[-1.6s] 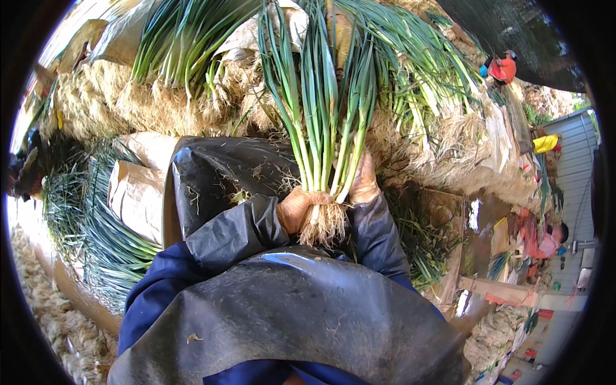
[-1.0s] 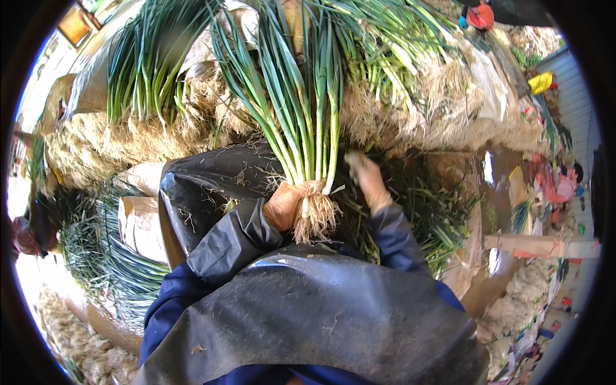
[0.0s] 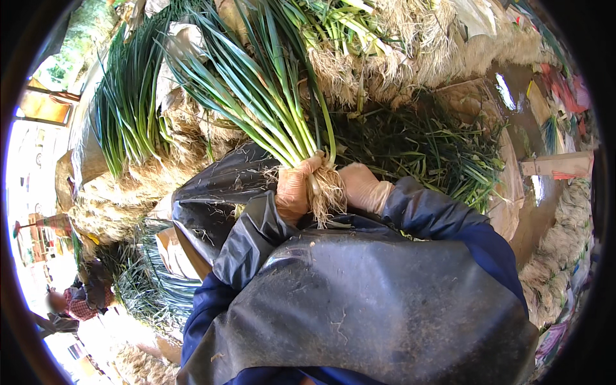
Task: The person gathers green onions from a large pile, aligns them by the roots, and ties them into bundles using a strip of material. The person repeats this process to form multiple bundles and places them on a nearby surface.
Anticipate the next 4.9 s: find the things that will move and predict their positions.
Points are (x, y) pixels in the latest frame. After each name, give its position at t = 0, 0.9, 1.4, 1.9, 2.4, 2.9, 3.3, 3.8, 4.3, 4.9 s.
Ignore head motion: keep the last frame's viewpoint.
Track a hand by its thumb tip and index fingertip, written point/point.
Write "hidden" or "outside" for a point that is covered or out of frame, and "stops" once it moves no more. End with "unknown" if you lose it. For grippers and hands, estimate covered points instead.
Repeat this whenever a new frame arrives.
bunch of green onions: (274, 108) (266, 98) (262, 104) (266, 106) (266, 107) (268, 98) (263, 102) (260, 91) (261, 91) (257, 96)
single green onion: hidden hidden hidden hidden hidden hidden hidden (335, 63) (313, 78) (313, 82)
left hand: (314, 163)/(322, 156) (309, 155)/(316, 150) (317, 153)/(317, 150) (318, 160)/(328, 158) (311, 167)/(323, 157) (315, 173)/(333, 156) (314, 204)/(333, 183) (313, 161)/(322, 148) (303, 162)/(314, 147) (305, 166)/(321, 151)
right hand: (329, 190)/(336, 188) (324, 163)/(330, 159) (317, 128)/(313, 128) (329, 135)/(327, 145) (393, 168)/(397, 168) (320, 109)/(306, 119) (364, 142)/(380, 143) (349, 108)/(349, 105) (312, 128)/(304, 125) (372, 179)/(375, 173)

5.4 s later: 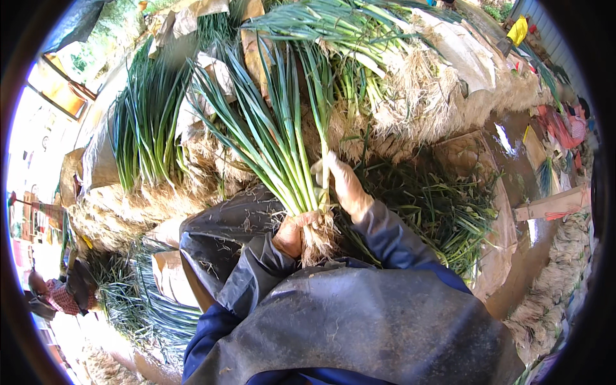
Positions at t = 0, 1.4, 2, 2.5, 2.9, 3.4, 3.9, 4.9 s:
bunch of green onions: (277, 149) (288, 157) (293, 157) (278, 152) (271, 148) (282, 156) (277, 153) (282, 152)
single green onion: (322, 140) (329, 154) (332, 160) (304, 154) hidden hidden hidden hidden
single green onion: hidden hidden hidden hidden hidden (346, 87) (326, 147) (324, 140)
left hand: (313, 217)/(323, 205) (313, 224)/(325, 215) (313, 222)/(323, 212) (306, 231)/(319, 203) (301, 218)/(315, 199) (305, 227)/(337, 213) (303, 222)/(322, 212) (313, 217)/(325, 217)
right hand: (334, 156)/(318, 169) (333, 218)/(335, 214) (334, 218)/(340, 218) (334, 185)/(334, 184) (334, 142)/(339, 147) (337, 129)/(341, 129) (332, 219)/(337, 218) (327, 134)/(307, 145)

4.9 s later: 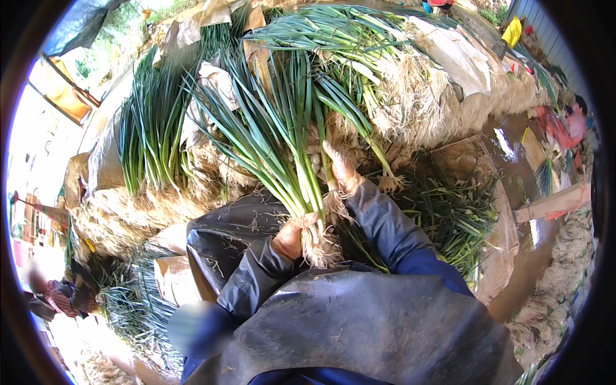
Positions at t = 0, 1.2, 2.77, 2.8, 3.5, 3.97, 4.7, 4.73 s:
bunch of green onions: (284, 156) (285, 152) (287, 151) (286, 150) (275, 162) (289, 167) stops
single green onion: (364, 130) (364, 130) (364, 130) (364, 130) (364, 130) (336, 137) (315, 174) (315, 175)
left hand: (313, 218)/(325, 219) (312, 212)/(332, 202) (338, 222)/(346, 213) (339, 223)/(347, 214) (298, 256)/(327, 242) (324, 236)/(341, 225) (320, 225)/(333, 219) (319, 225)/(334, 220)
right hand: (326, 139)/(307, 150) (333, 217)/(337, 220) (324, 147)/(324, 135) (315, 136)/(315, 123) (385, 260)/(385, 256) (359, 186)/(358, 187) (346, 218)/(348, 219) (347, 218)/(347, 219)

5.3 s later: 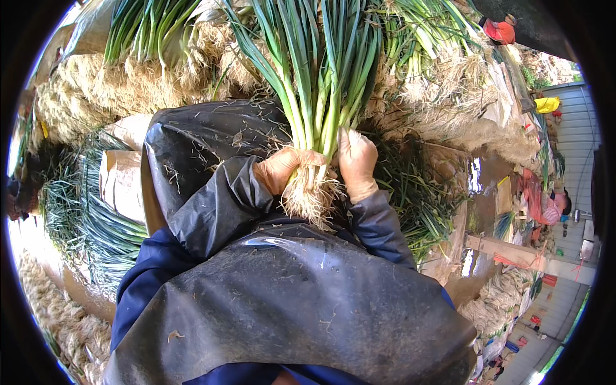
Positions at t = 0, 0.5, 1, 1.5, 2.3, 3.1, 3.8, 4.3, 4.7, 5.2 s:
bunch of green onions: (313, 87) (315, 82) (311, 83) (315, 90) (315, 86) (318, 88) (318, 88) (319, 89) (326, 81) hidden
single green onion: (356, 96) (363, 98) (356, 94) (392, 97) (409, 98) (389, 108) hidden hidden hidden hidden
left hand: (319, 158)/(329, 160) (312, 156)/(337, 151) (314, 156)/(334, 151) (305, 160)/(323, 158) (311, 158)/(331, 156) (326, 160)/(338, 164) (323, 163)/(332, 167) (320, 159)/(329, 163) (305, 155)/(332, 161) unknown
right hand: (340, 130)/(343, 138) (350, 212)/(358, 216) (337, 128)/(330, 133) (348, 204)/(347, 205) (364, 133)/(347, 143) (354, 118)/(345, 123) (342, 120)/(348, 130) (336, 117)/(340, 123) (318, 160)/(320, 161) (327, 191)/(329, 186)

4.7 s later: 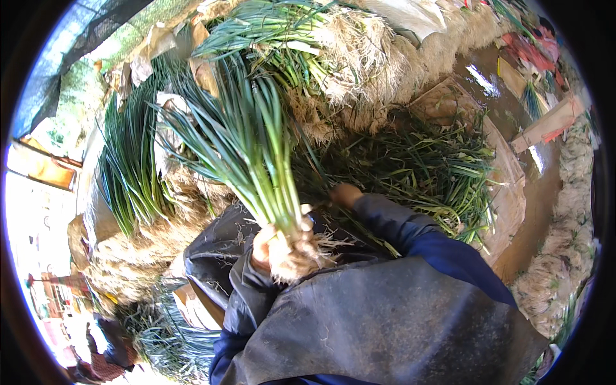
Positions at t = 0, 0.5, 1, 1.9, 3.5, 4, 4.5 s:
bunch of green onions: (250, 164) (35, 125) (244, 161) (250, 215) (348, 189) (332, 188) (331, 188)
right hand: (330, 198)/(334, 198) (360, 215)/(360, 208) (295, 251)/(295, 265) (348, 138)/(344, 146) (423, 199)/(424, 197) (432, 199)/(423, 203) (471, 187)/(468, 189)

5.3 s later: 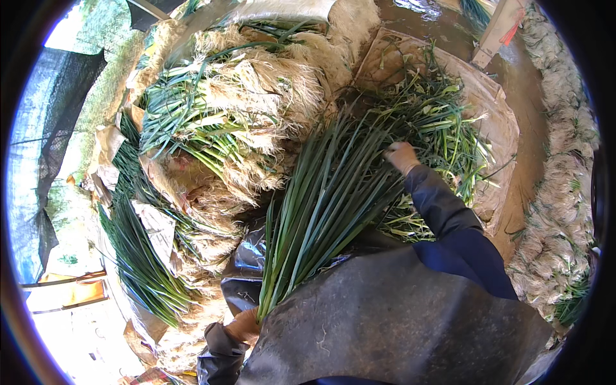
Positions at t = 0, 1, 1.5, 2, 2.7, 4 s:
left hand: (273, 327)/(278, 318) (281, 327)/(285, 314) (282, 325)/(285, 313) (281, 326)/(282, 312) (275, 323)/(279, 305) (253, 327)/(253, 319)
right hand: (385, 153)/(388, 150) (378, 159)/(380, 151) (369, 165)/(365, 153) (373, 166)/(373, 158) (334, 199)/(333, 190) (415, 204)/(420, 201)

